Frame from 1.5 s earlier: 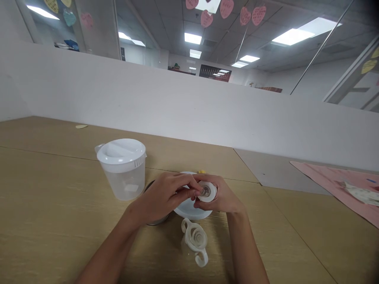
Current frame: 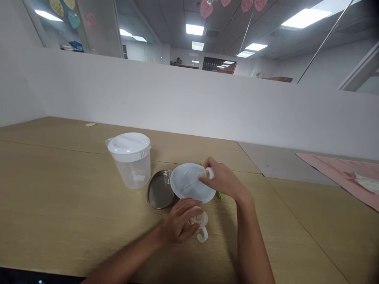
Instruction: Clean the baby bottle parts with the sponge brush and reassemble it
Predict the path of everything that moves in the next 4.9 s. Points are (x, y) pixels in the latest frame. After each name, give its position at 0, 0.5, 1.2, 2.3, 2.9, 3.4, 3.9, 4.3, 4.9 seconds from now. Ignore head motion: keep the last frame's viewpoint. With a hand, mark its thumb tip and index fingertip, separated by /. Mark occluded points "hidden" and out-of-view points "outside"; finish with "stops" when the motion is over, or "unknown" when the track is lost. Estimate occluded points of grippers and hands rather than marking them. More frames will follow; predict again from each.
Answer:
clear baby bottle with white handles: (196, 222) (196, 218) (190, 213) hidden (191, 217) (191, 216) (193, 217) (193, 217) (190, 217)
white screw collar ring: (210, 174) (212, 180) (194, 205) (193, 211) stops
clear silicone nipple: (203, 174) (205, 179) (198, 197) hidden hidden hidden hidden hidden hidden
left hand: (197, 227)/(203, 212) (196, 218)/(199, 209) (191, 213)/(188, 201) unknown
right hand: (202, 177)/(205, 170) (203, 183)/(209, 187) (200, 203)/(193, 200) (194, 203)/(181, 194) (191, 200)/(183, 196) (192, 199)/(187, 198) (194, 202)/(181, 194) (193, 204)/(184, 190) (189, 209)/(182, 190)

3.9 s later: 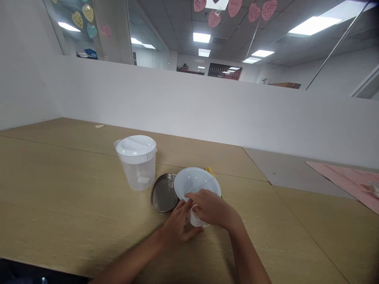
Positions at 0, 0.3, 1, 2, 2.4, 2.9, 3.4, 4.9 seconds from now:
clear dome bottle cap: (171, 180) (171, 180) (169, 182) (193, 189) (198, 210) (197, 211) (197, 211) (206, 199)
left hand: (202, 230)/(199, 202) (190, 220)/(188, 193) (169, 191)/(173, 180) (185, 221)/(177, 189) (198, 230)/(193, 199) (199, 228)/(197, 206) (195, 230)/(193, 198) (199, 232)/(195, 208)
right hand: (198, 207)/(186, 199) (198, 210)/(188, 194) (193, 214)/(186, 194) (191, 197)/(184, 181) (204, 222)/(196, 203) (204, 224)/(197, 203) (205, 225)/(201, 198) (206, 209)/(200, 191)

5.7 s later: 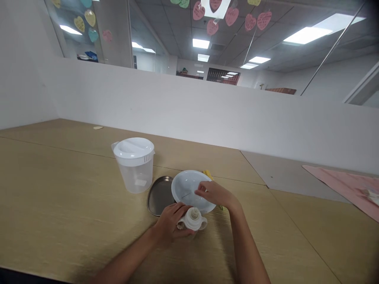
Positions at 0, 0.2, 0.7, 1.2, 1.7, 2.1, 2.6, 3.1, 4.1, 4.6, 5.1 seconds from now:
white screw collar ring: (193, 219) (193, 219) (190, 220) (190, 217) (195, 216) (204, 191) (238, 166) (223, 172) (192, 179) (188, 173) (189, 190)
clear silicone nipple: (194, 213) (194, 213) (195, 212) (196, 210) (197, 209) (212, 187) (248, 167) (230, 171) (199, 178) (199, 175) (207, 181)
thin clear bottle straw: hidden hidden hidden hidden hidden (197, 205) (194, 188) (201, 195) stops
left hand: (195, 236)/(193, 210) (194, 236)/(193, 209) (194, 236)/(193, 210) (193, 233)/(194, 211) (194, 233)/(193, 205) (196, 228)/(193, 194) (201, 180)/(201, 181) (199, 193)/(198, 187) (199, 191)/(199, 179) (193, 182)/(197, 175) (189, 197)/(189, 193)
right hand: (197, 194)/(199, 196) (191, 201)/(193, 207) (190, 218)/(191, 213) (189, 224)/(182, 212) (200, 209)/(193, 208) (216, 187)/(211, 181) (255, 169)/(256, 166) (232, 167)/(233, 164) (201, 172)/(193, 170) (205, 163)/(198, 166) (207, 179)/(209, 180)

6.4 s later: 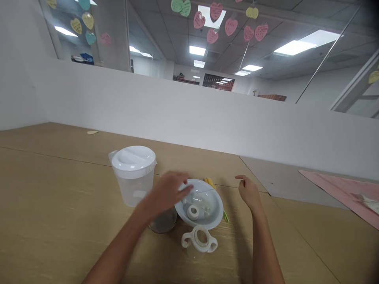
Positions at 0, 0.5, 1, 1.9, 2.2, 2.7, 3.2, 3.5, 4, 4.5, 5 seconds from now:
clear pitcher with white lid: (134, 174) (141, 172) (146, 170) (166, 167) (167, 168) (168, 166) (168, 167) (168, 167) (165, 167) (164, 167) (162, 166)
right hand: (242, 183)/(236, 179) (253, 184)/(246, 181) (259, 181)/(255, 175) (239, 196)/(237, 195) (231, 210)/(230, 207) stops

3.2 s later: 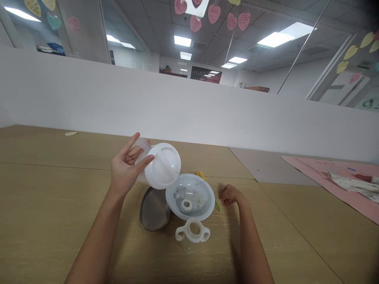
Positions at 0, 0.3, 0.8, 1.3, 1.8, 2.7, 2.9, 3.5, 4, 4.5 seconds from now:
clear pitcher with white lid: (156, 165) (156, 166) (153, 166) (151, 166) (149, 165) (147, 164) (152, 165) (159, 169) (175, 192) (176, 193)
left hand: (154, 157)/(139, 134) (155, 158)/(140, 135) (155, 159)/(140, 135) (156, 160)/(139, 135) (158, 161)/(144, 136) (159, 164)/(147, 138) (155, 160)/(140, 135) (138, 154)/(128, 133) (168, 184)/(161, 149) (180, 198)/(176, 161)

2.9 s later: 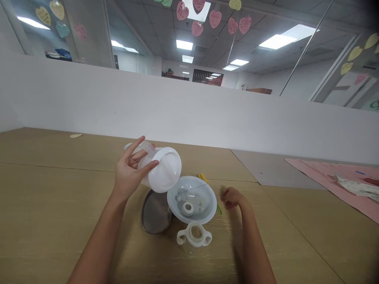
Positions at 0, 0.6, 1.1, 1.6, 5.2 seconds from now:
clear pitcher with white lid: (155, 167) (160, 171) (174, 194) (174, 195) (122, 172)
left hand: (158, 162)/(142, 137) (141, 157)/(131, 135) (170, 187)/(163, 151) (182, 200)/(178, 164) (163, 167)/(163, 160)
right hand: (224, 201)/(224, 200) (224, 201)/(224, 200) (223, 200)/(224, 199) (223, 200)/(224, 199) (219, 194)/(219, 204)

